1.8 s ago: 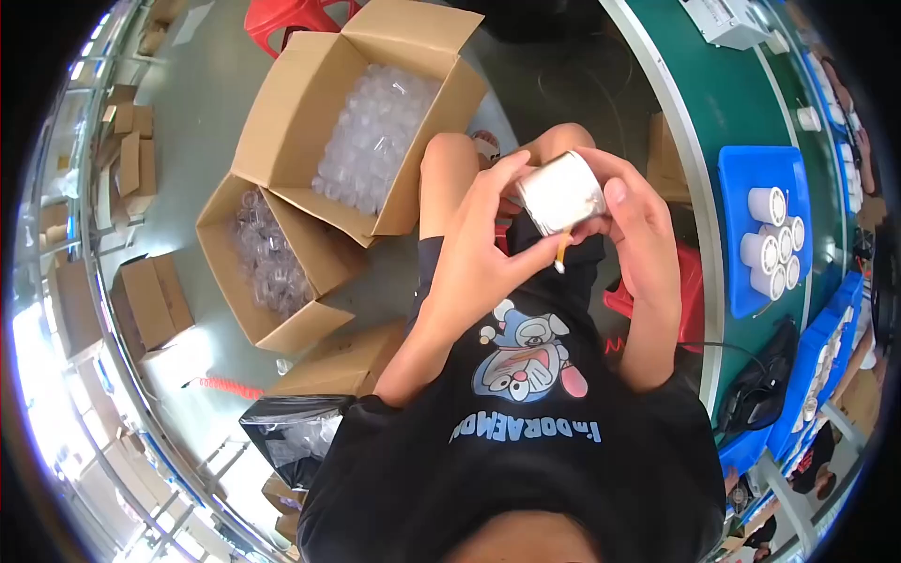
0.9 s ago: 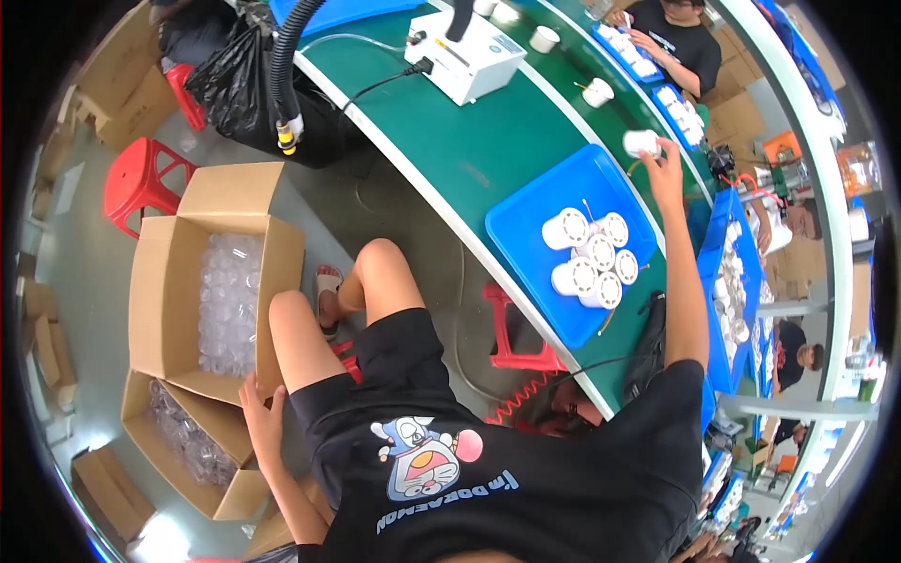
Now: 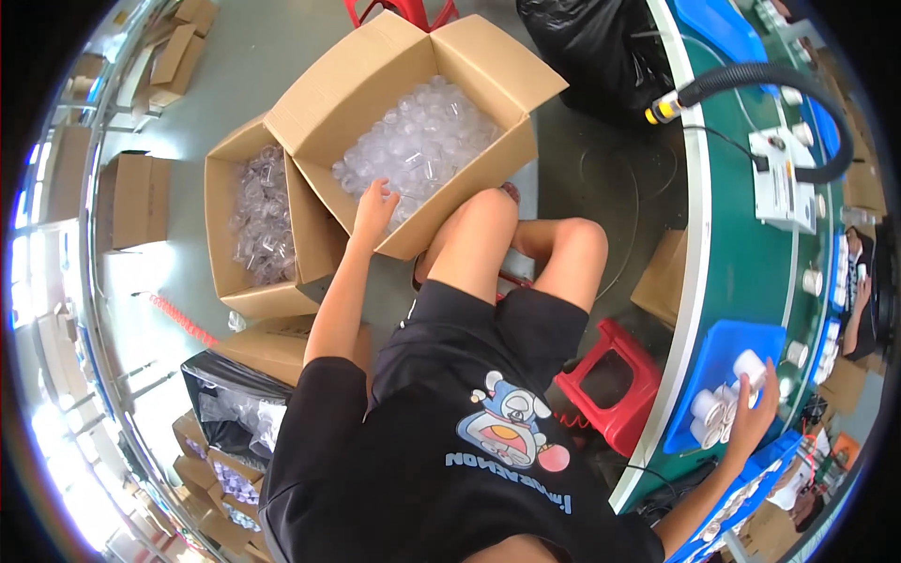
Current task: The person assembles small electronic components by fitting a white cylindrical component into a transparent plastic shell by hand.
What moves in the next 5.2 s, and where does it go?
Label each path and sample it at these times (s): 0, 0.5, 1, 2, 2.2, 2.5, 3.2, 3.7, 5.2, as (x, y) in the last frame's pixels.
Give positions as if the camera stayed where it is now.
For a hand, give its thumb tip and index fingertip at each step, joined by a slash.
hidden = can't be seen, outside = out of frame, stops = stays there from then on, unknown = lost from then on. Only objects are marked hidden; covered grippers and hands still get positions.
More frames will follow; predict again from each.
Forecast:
white cylindrical component with wire: (749, 370) (632, 181) (643, 136) (605, 295) (585, 314) (563, 340) (556, 349) (594, 341) (530, 350)
transparent plastic shell: hidden hidden hidden (559, 254) (527, 289) (506, 310) (490, 347) (472, 251) (523, 350)
left hand: (400, 196)/(389, 180) (424, 175)/(415, 159) (422, 167)/(408, 148) (541, 241)/(584, 237) (497, 278)/(577, 267) (477, 308)/(548, 300) (461, 338)/(530, 330) (463, 256)/(497, 203) (512, 382)/(517, 306)
right hand: (752, 380)/(772, 361) (658, 182)/(627, 165) (665, 142)/(648, 123) (627, 317)/(619, 259) (618, 324)/(589, 266) (596, 344)/(563, 294) (579, 343)/(549, 310) (604, 352)/(615, 300) (534, 385)/(576, 327)

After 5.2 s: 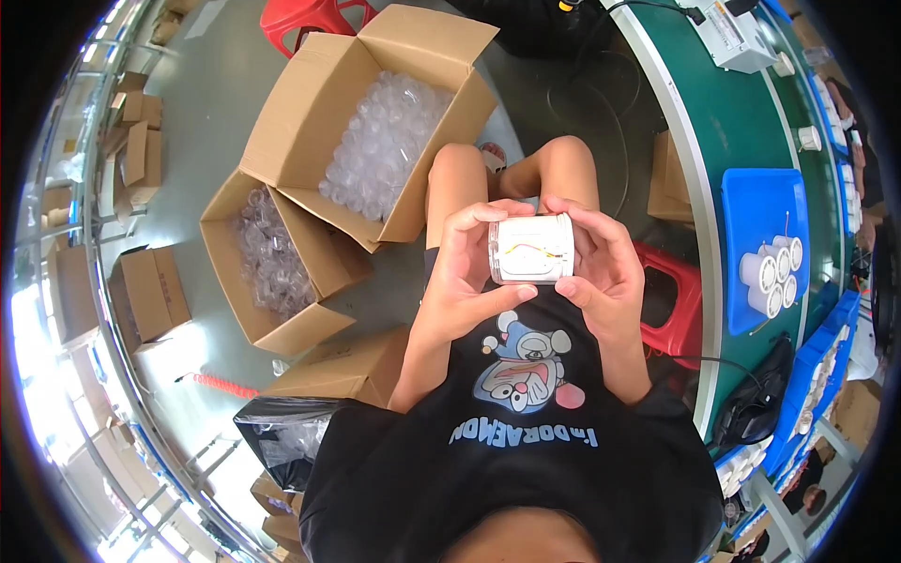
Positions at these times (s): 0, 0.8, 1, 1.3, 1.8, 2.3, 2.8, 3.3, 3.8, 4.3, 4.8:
white cylindrical component with wire: (535, 248) (517, 250) (524, 242) (522, 195) (511, 163) (623, 202) (840, 188) (812, 130) stops
transparent plastic shell: (527, 249) (513, 252) (521, 243) (519, 197) (511, 164) (620, 201) (840, 188) (812, 130) stops
white cylindrical component with wire: (788, 253) (788, 253) (788, 253) (788, 253) (788, 253) (788, 253) (788, 253) (788, 253) (769, 197) (565, 34) (601, 134)
left hand: (535, 298)/(505, 211) (532, 293)/(494, 224) (549, 280)/(496, 221) (536, 216)/(492, 176) (466, 157)/(537, 170) (585, 240)/(559, 152) (401, 259)/(392, 248) (393, 301)/(389, 306) (413, 215)/(411, 211) (397, 168)/(392, 168) (418, 176)/(393, 173)
right hand: (558, 289)/(574, 211) (541, 279)/(544, 210) (513, 279)/(533, 195) (533, 216)/(531, 158) (602, 202)/(577, 185) (630, 251)/(653, 176) (819, 188)/(831, 197) (804, 220)/(810, 238) (789, 219)/(788, 194) (576, 35)/(549, 27) (624, 129)/(597, 127)

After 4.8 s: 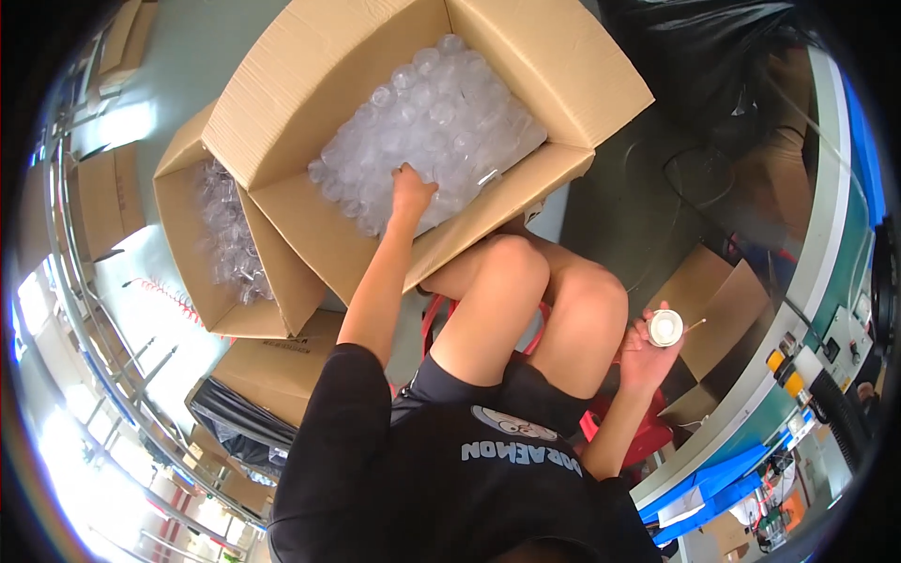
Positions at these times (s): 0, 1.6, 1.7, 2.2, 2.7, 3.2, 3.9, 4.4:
white cylindrical component with wire: (664, 328) (613, 517) (611, 516) (601, 513) (597, 502) (547, 511) (541, 517) (535, 516)
transparent plastic shell: hidden (553, 467) (553, 472) (532, 498) (535, 502) (533, 505) stops
left hand: (437, 191)/(408, 170) (553, 475)/(580, 439) (553, 482)/(579, 442) (525, 507)/(554, 466) (527, 508)/(556, 471) (524, 508)/(554, 474) (526, 514)/(557, 484) (520, 528)/(556, 470)
right hand: (686, 325)/(666, 301) (606, 504)/(645, 509) (604, 504)/(642, 508) (584, 504)/(621, 503) (584, 495)/(623, 496) (573, 518)/(577, 486) (570, 525)/(571, 501) (564, 522)/(564, 500)

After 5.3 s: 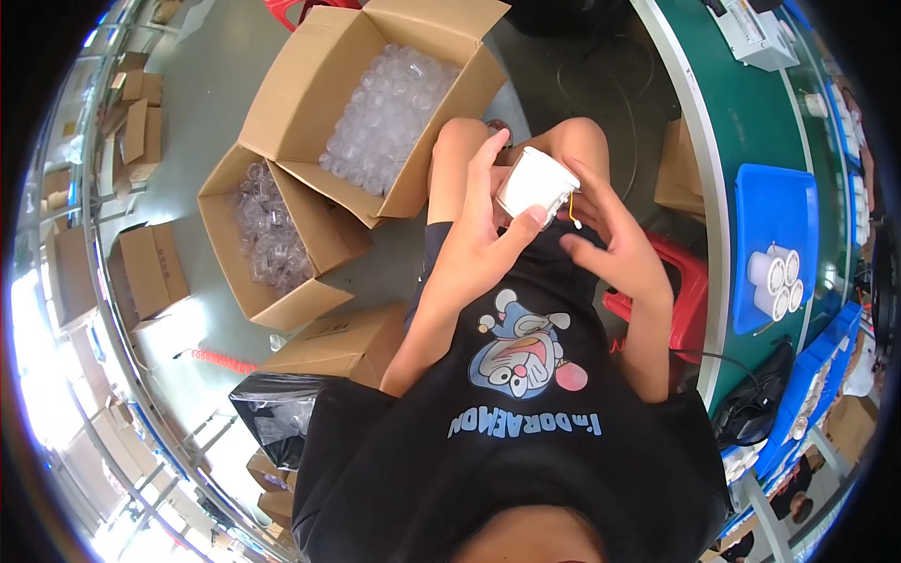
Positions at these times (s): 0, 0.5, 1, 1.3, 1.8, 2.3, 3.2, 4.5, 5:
white cylindrical component with wire: (538, 187) (585, 213) (791, 215) (841, 196) (825, 137) stops
transparent plastic shell: (535, 190) (581, 215) (791, 215) (841, 196) (825, 137) stops
white cylindrical component with wire: (786, 266) (786, 266) (786, 266) (786, 266) (786, 266) (801, 203) (580, 28) (592, 176) (559, 205)
transparent plastic shell: hidden hidden hidden hidden hidden hidden hidden (483, 210) (513, 228)
left hand: (542, 209)/(506, 136) (554, 251)/(571, 173) (459, 197)/(441, 163) (421, 220)/(408, 202) (408, 250)/(403, 244) (394, 182)/(391, 175) (404, 121)/(388, 126) (489, 147)/(527, 179) (527, 161)/(559, 187)
right hand: (571, 239)/(568, 163) (598, 202)/(576, 184) (760, 244)/(803, 217) (834, 202)/(848, 202) (792, 255)/(798, 258) (815, 217)/(809, 191) (616, 50)/(597, 43) (609, 207)/(588, 173) (583, 234)/(577, 181)

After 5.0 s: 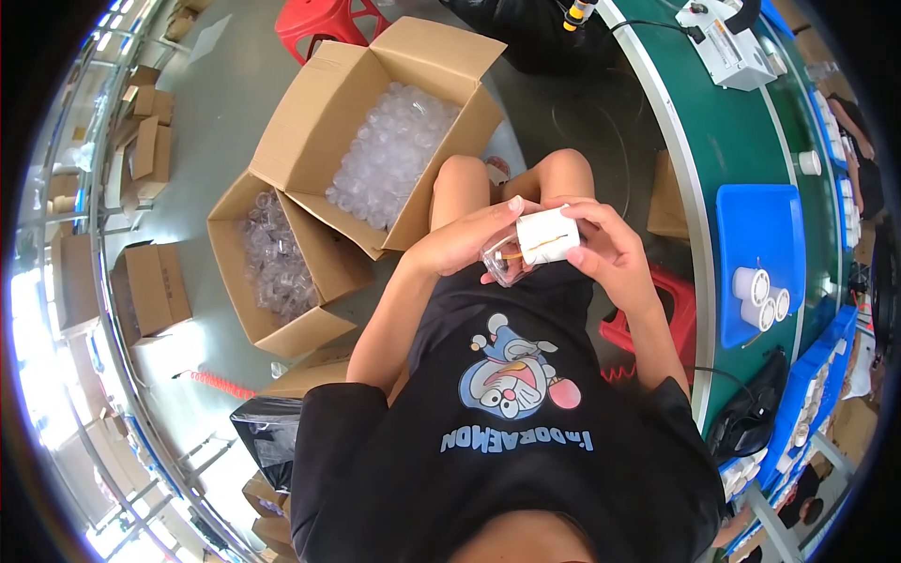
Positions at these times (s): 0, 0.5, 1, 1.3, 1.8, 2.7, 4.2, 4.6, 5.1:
white cylindrical component with wire: (548, 235) (541, 270) (539, 286) (537, 291) (530, 270) (513, 209) (610, 222) (755, 243) (813, 224)
transparent plastic shell: (508, 258) (528, 283) (533, 293) (532, 296) (528, 273) (513, 212) (609, 225) (752, 245) (813, 224)
left hand: (520, 197)/(551, 219) (526, 226)/(555, 228) (530, 238)/(562, 244) (525, 244)/(556, 256) (503, 226)/(538, 226) (466, 167)/(514, 182) (573, 217)/(634, 140) (508, 140)/(545, 136) (366, 281)/(370, 290)
right hand: (571, 260)/(564, 213) (574, 273)/(552, 225) (570, 286)/(551, 256) (566, 285)/(548, 261) (523, 311)/(525, 238) (497, 255)/(516, 186) (641, 223)/(632, 184) (752, 260)/(770, 217) (817, 213)/(829, 226)

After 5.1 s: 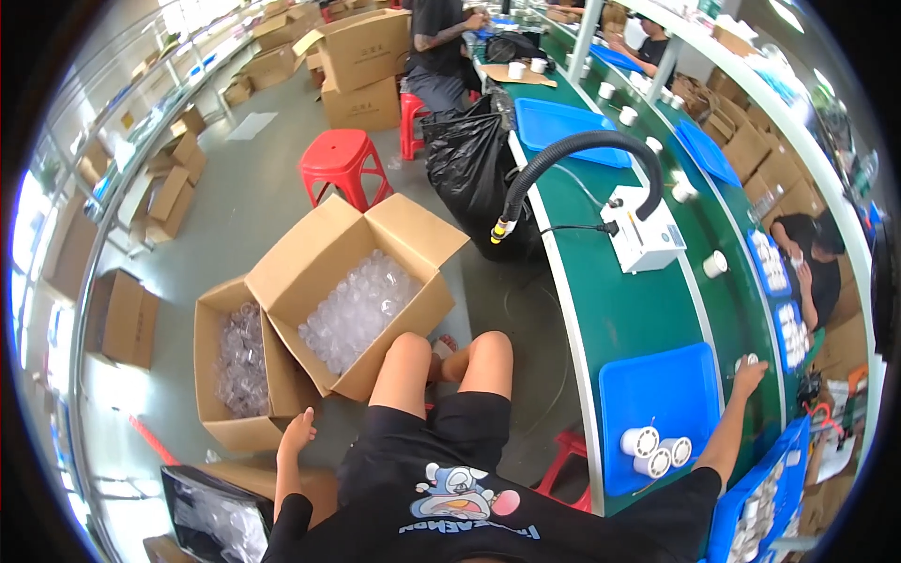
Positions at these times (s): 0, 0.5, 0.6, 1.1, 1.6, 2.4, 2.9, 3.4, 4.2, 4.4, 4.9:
white cylindrical component with wire: (748, 365) (734, 335) stops
transparent plastic shell: (748, 365) (734, 335) stops
white cylindrical component with wire: (639, 442) (639, 442) (633, 441) (654, 427) (500, 294) (532, 260) (519, 331) (537, 381) (459, 362) (435, 388) (427, 399)
transparent plastic shell: hidden hidden hidden hidden hidden hidden hidden (490, 262) (376, 371) (373, 388) (397, 398)
left hand: (314, 409)/(316, 419) (330, 413)/(331, 428) (334, 407)/(334, 422) (329, 400)/(332, 413) (333, 416)/(339, 422) (391, 355)/(378, 343) (381, 353)/(363, 346) (495, 276)/(481, 251) (377, 378)/(381, 353) (371, 394)/(376, 369) (398, 418)/(405, 378)
right hand: (751, 353)/(766, 359) (646, 438)/(655, 409) (622, 460)/(630, 427) (658, 448)/(671, 412) (518, 283)/(499, 289) (539, 252)/(525, 248) (538, 318)/(522, 316) (557, 368)/(534, 367) (489, 345)/(458, 349) (443, 386)/(445, 367) (437, 414)/(440, 377)

